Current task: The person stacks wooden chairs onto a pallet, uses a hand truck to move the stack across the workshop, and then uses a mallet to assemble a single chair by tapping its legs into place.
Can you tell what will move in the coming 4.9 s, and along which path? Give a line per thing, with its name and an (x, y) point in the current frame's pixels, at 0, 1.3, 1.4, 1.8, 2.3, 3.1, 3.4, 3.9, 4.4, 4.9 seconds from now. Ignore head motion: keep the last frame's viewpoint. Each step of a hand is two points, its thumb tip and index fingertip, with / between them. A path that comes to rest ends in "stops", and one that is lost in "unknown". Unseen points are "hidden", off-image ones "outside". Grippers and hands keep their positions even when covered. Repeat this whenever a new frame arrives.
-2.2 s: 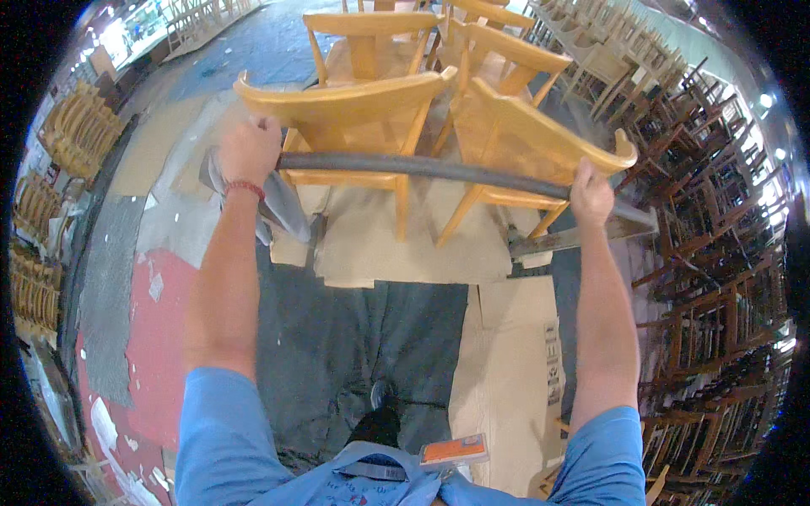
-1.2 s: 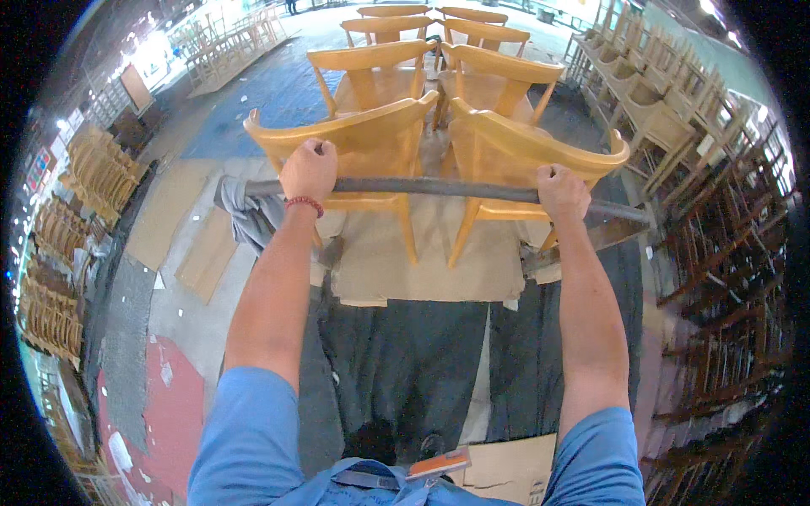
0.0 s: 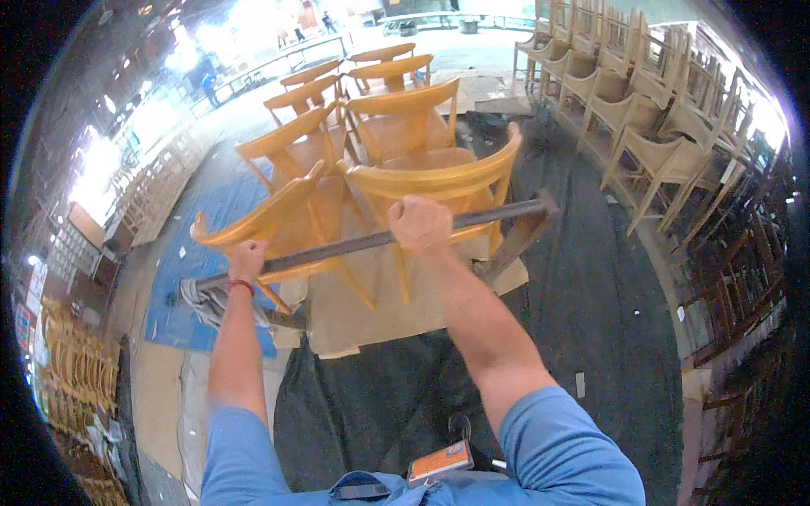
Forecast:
metal platform cart loaded with wooden chairs: (361, 247) (341, 130) (347, 126) (339, 111) (316, 117) (314, 108) (309, 106) (305, 105) (302, 97) (310, 91)
left hand: (264, 237)/(262, 243) (299, 131)/(297, 139) (293, 129)/(290, 137) (290, 113)/(287, 120) (292, 109)/(292, 113) (295, 103)/(295, 107) (294, 101)/(295, 105) (295, 100)/(295, 103) (294, 96)/(294, 99) (307, 90)/(307, 92)
right hand: (400, 204)/(412, 211) (428, 130)/(433, 125) (419, 128)/(423, 124) (391, 109)/(395, 104) (375, 107)/(379, 105) (358, 106)/(362, 103) (350, 107)/(353, 104) (336, 112)/(338, 109) (312, 110)/(314, 109) (310, 103)/(316, 105)

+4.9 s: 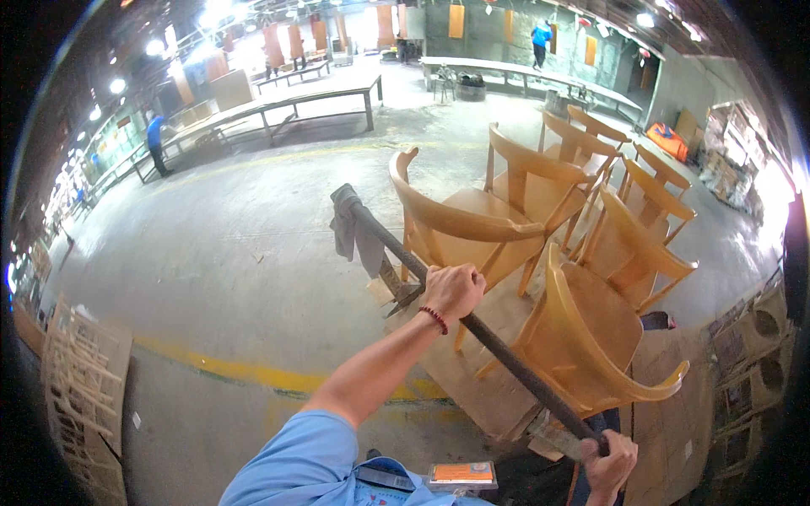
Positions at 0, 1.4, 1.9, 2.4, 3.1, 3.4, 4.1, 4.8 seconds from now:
metal platform cart loaded with wooden chairs: (521, 310) (479, 173) (507, 154) (550, 155) (607, 166) (626, 165) (667, 182) (695, 198)
left hand: (480, 275)/(472, 282) (447, 162)/(447, 165) (484, 144)/(484, 146) (541, 147)/(540, 149) (608, 153)/(605, 156) (614, 145)/(612, 147) (659, 168)/(656, 170) (687, 174)/(684, 175)
right hand: (591, 436)/(609, 435) (480, 256)/(482, 259) (506, 215)/(508, 217) (574, 207)/(576, 209) (647, 208)/(649, 216) (655, 191)/(657, 200) (701, 214)/(700, 220) (724, 222)/(724, 229)

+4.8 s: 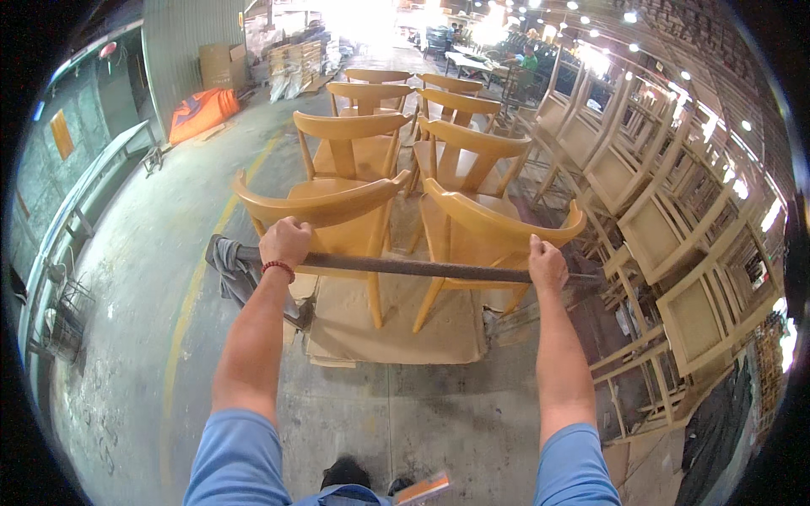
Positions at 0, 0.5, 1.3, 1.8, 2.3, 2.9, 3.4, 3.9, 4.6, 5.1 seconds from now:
metal platform cart loaded with wooden chairs: (402, 272) (405, 179) (399, 120) (394, 102) (392, 88) (392, 77) (390, 69) (395, 62) (394, 58) (395, 54)
left hand: (304, 223)/(295, 229) (356, 157)/(346, 166) (338, 106)/(332, 112) (355, 87)/(351, 92) (352, 73)/(348, 77) (362, 66)/(358, 69) (370, 61)/(368, 64) (369, 56)/(367, 58) (377, 51)/(376, 54) (372, 48)/(369, 50)
right hand: (540, 238)/(541, 247) (518, 172)/(521, 183) (457, 114)/(461, 119) (451, 96)/(456, 101) (435, 81)/(439, 85) (431, 69)/(434, 72) (432, 65)/(434, 67) (424, 61)/(426, 64) (425, 57)/(427, 59) (416, 50)/(417, 53)

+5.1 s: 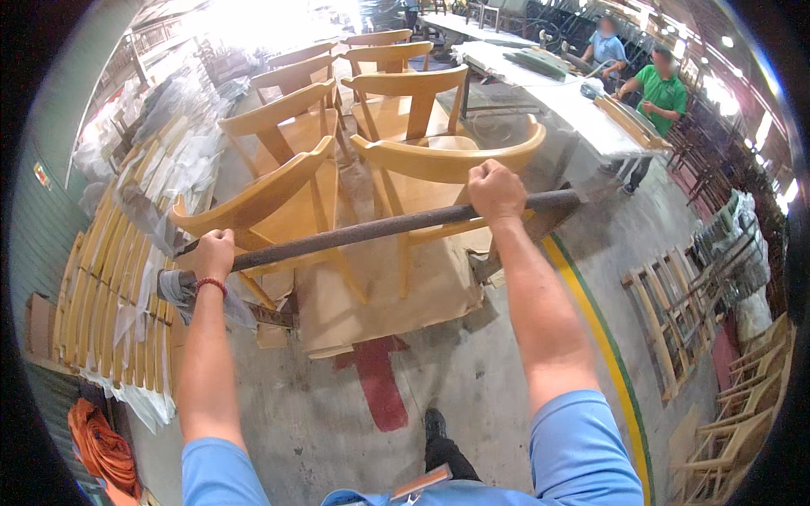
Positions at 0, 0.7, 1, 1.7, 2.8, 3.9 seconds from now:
metal platform cart loaded with wooden chairs: (370, 234) (339, 118) (334, 99) (335, 71) (327, 47) (324, 40)
left hand: (228, 227)/(226, 235) (280, 118)/(276, 128) (281, 99)/(280, 106) (284, 73)/(281, 78) (296, 50)/(294, 55) (301, 40)/(299, 43)
right hand: (480, 168)/(486, 174) (435, 81)/(440, 86) (416, 68)/(421, 72) (380, 51)/(388, 50) (363, 35)/(368, 32) (352, 28)/(356, 25)

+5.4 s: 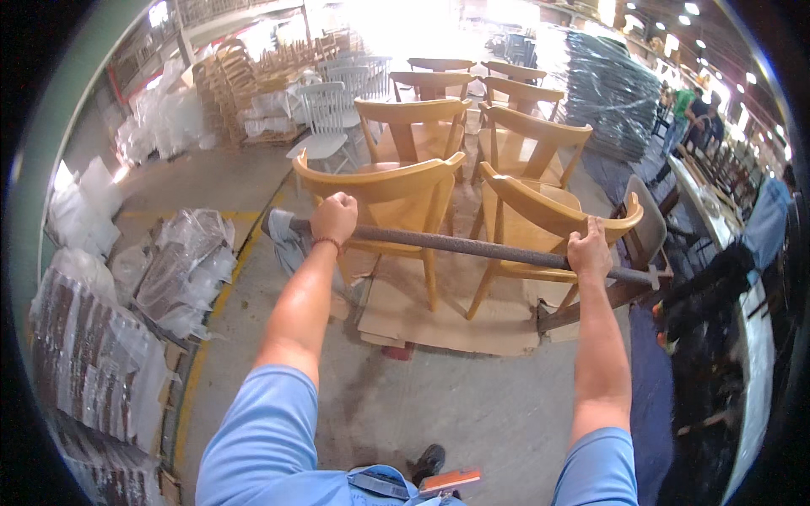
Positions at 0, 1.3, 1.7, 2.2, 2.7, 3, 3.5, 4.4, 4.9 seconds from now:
metal platform cart loaded with wooden chairs: (461, 234) (466, 99) (467, 85) (463, 74) (464, 64) (457, 65) (452, 60) (446, 46) (443, 41)
left hand: (348, 197)/(346, 202) (415, 86)/(412, 91) (434, 76)/(430, 81) (436, 63)/(434, 67) (432, 55)/(430, 58) (429, 49)/(425, 52) (423, 45)/(419, 47) (427, 37)/(425, 39) (425, 35)/(423, 37)
right hand: (578, 232)/(594, 216) (519, 95)/(526, 92) (521, 81)/(527, 78) (510, 68)/(516, 66) (498, 59)/(502, 57) (492, 52)/(496, 50) (481, 45)/(485, 43) (473, 38)/(477, 36) (467, 35)/(470, 34)

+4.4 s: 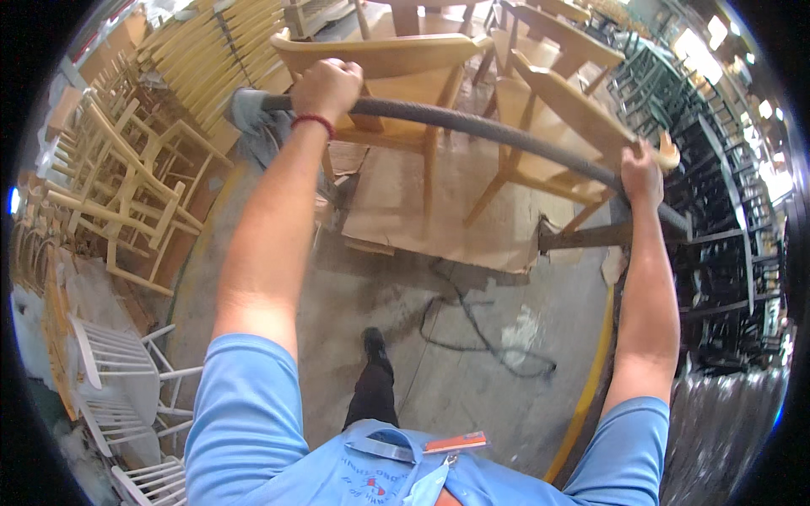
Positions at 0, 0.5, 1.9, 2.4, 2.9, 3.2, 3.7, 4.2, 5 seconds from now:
metal platform cart loaded with wooden chairs: (466, 152) (474, 55) outside outside outside outside outside stops
left hand: (354, 57)/(347, 67) (392, 4)/(387, 13) outside outside outside outside outside outside outside
right hand: (633, 147)/(648, 137) (591, 61)/(604, 59) outside outside outside outside outside outside outside

